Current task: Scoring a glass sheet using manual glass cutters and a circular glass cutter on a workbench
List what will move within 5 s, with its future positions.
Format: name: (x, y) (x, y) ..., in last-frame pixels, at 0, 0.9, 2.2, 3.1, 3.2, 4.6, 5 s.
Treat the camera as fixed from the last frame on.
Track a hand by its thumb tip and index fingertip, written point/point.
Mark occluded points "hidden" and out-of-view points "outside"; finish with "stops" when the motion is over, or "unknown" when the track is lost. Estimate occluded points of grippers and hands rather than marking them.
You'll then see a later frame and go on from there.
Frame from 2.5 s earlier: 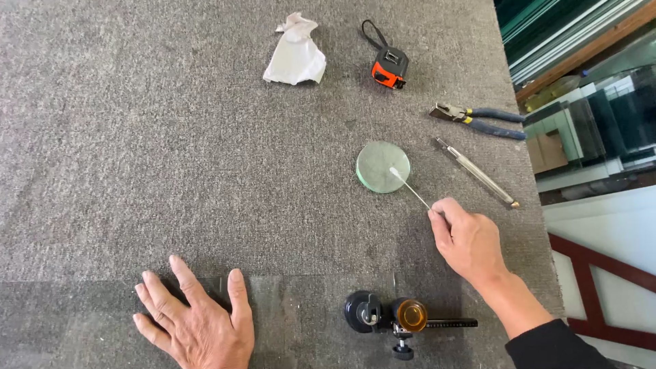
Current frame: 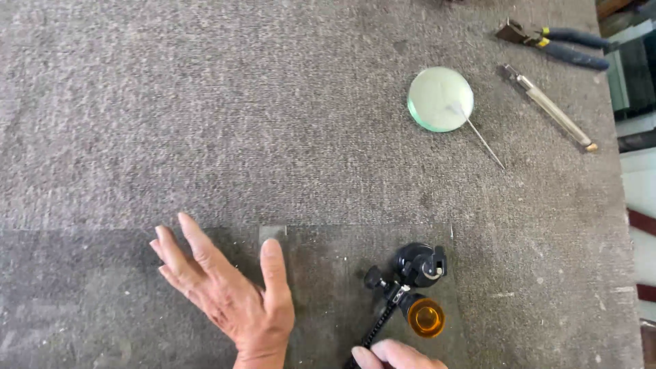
black circular glass cutter with amber cup: (406, 292) (374, 310) (454, 254) (452, 284) (451, 287) (434, 314) (420, 303)
left hand: (271, 240)/(183, 219) (259, 261)/(159, 237) (267, 257)/(167, 233) (273, 257)/(172, 232) (274, 257)/(173, 233) (339, 297)/(271, 247) (423, 325)/(380, 280)
right hand: (354, 344)/(375, 362) (370, 304)/(353, 262) (474, 228)/(533, 234) (474, 289)/(532, 311) (470, 294)/(530, 319) (504, 292)/(498, 277) (418, 279)/(430, 265)

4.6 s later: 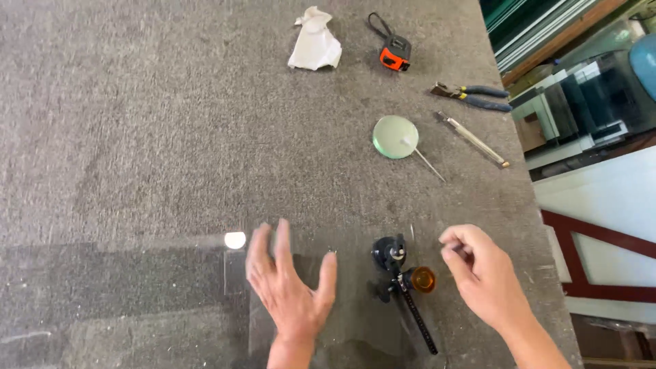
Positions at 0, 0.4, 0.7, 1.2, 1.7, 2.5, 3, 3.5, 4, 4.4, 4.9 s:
black circular glass cutter with amber cup: (402, 279) (395, 280) (396, 279) (395, 282) (310, 184) (296, 164) (296, 164) (296, 164) (296, 164) (295, 159) (295, 276)
pen-style glass cutter with brass end: (472, 139) (472, 139) (472, 139) (472, 139) (473, 150) (458, 288) (416, 270) (423, 272) (485, 220) (466, 190) (466, 190)
left hand: (335, 258)/(289, 226) (401, 307)/(366, 272) (397, 282)/(351, 249) (411, 280)/(376, 245) (319, 204)/(305, 172) (205, 202)/(186, 204) (275, 283)/(231, 264) (275, 282)/(231, 263) (272, 274)/(226, 256) (251, 165)/(267, 163) unknown
right hand: (445, 257)/(442, 248) (390, 256)/(397, 246) (392, 257)/(397, 243) (451, 188)/(447, 181) (473, 134)/(472, 144) (466, 311)/(468, 301) (435, 293)/(435, 282) (440, 288)/(442, 281) (490, 237)/(492, 227) (444, 214)/(442, 201) (293, 311)/(307, 329)

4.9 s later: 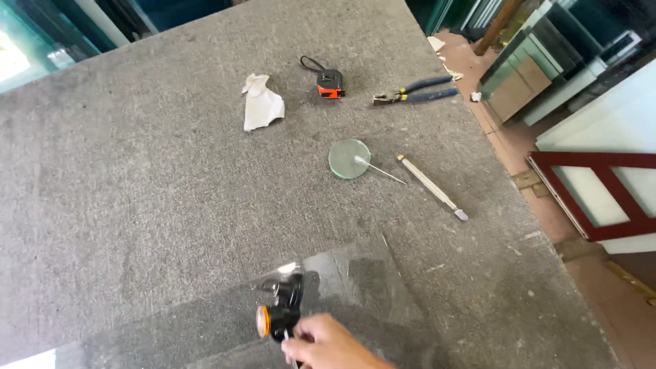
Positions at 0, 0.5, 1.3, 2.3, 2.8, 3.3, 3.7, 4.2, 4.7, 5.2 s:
black circular glass cutter with amber cup: (282, 313) outside (417, 329) (431, 311) (418, 291) (422, 285) (420, 286) (456, 305) (449, 333) (440, 348)
right hand: (283, 342)/(297, 354) outside (449, 326)/(463, 328) (467, 273)/(468, 257) (408, 234)/(403, 218) (408, 228)/(402, 213) (403, 229)/(398, 214) (502, 270)/(497, 257) (514, 322)/(506, 318) (510, 335)/(504, 331)

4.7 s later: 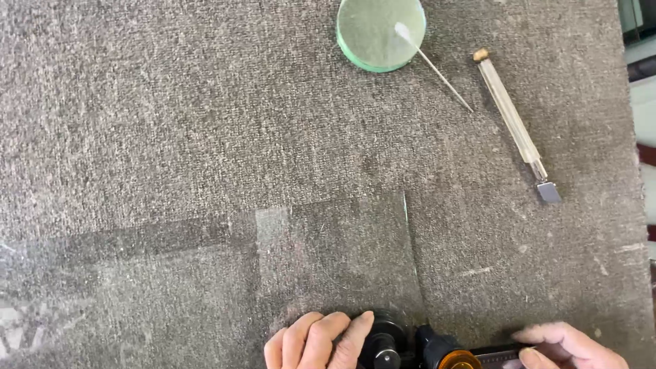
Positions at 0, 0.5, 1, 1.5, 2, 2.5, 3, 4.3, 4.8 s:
black circular glass cutter with amber cup: (435, 355) outside (422, 357) (418, 356) (424, 347) (431, 347) (393, 353) (426, 355) (426, 355)
left hand: (360, 316)/(367, 308) (375, 345)/(358, 315) (370, 327)/(370, 297) (383, 346)/(370, 306) (375, 349)/(374, 303) (390, 362)/(377, 304) (380, 362)/(377, 310) (186, 328)/(100, 309) unknown
right hand: (519, 349)/(510, 341) (511, 366)/(501, 356) (514, 354)/(507, 337) (511, 356)/(503, 337) (511, 338)/(503, 332) (551, 328)/(564, 318) outside/(391, 359) (533, 359)/(538, 332) (512, 190)/(513, 201)

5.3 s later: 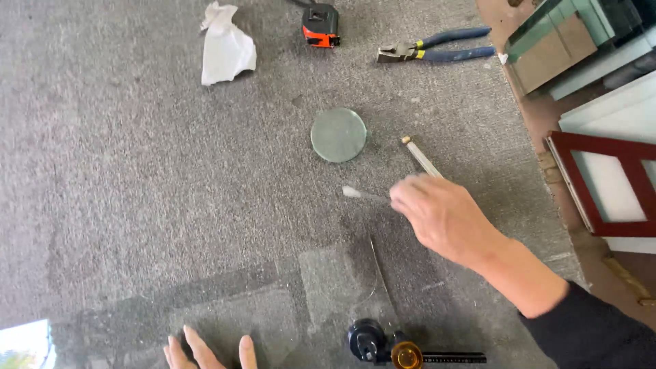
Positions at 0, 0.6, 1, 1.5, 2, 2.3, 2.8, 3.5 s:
cotton swab: (375, 197) (443, 320) outside (395, 357) outside (380, 298) (443, 310) (367, 154)
left hand: (247, 338)/(187, 327) (251, 343)/(186, 333) outside outside outside outside outside outside
right hand: (400, 209)/(402, 213) (473, 325)/(468, 330) outside outside outside (412, 319)/(412, 319) (451, 306)/(458, 313) (384, 178)/(392, 189)

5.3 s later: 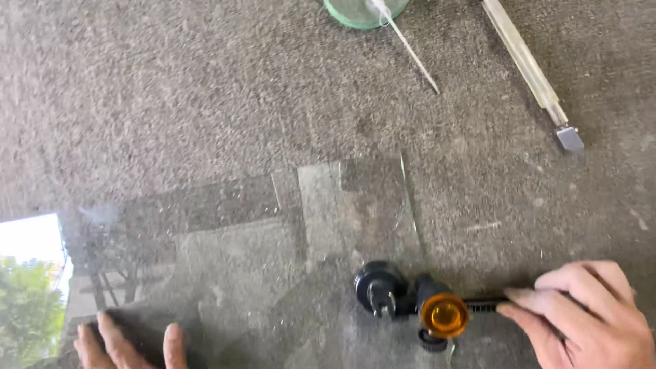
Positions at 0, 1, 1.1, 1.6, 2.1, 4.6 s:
black circular glass cutter with amber cup: (425, 305) outside outside (307, 365) (323, 280) hidden
left hand: (173, 325)/(102, 315) (152, 346)/(73, 331) (150, 348)/(76, 331) (144, 349)/(68, 335) (146, 347)/(69, 333) (326, 276)/(320, 267)
right hand: (499, 295)/(510, 293) outside outside (332, 351)/(286, 312) (316, 250)/(314, 187) (330, 302)/(331, 290)

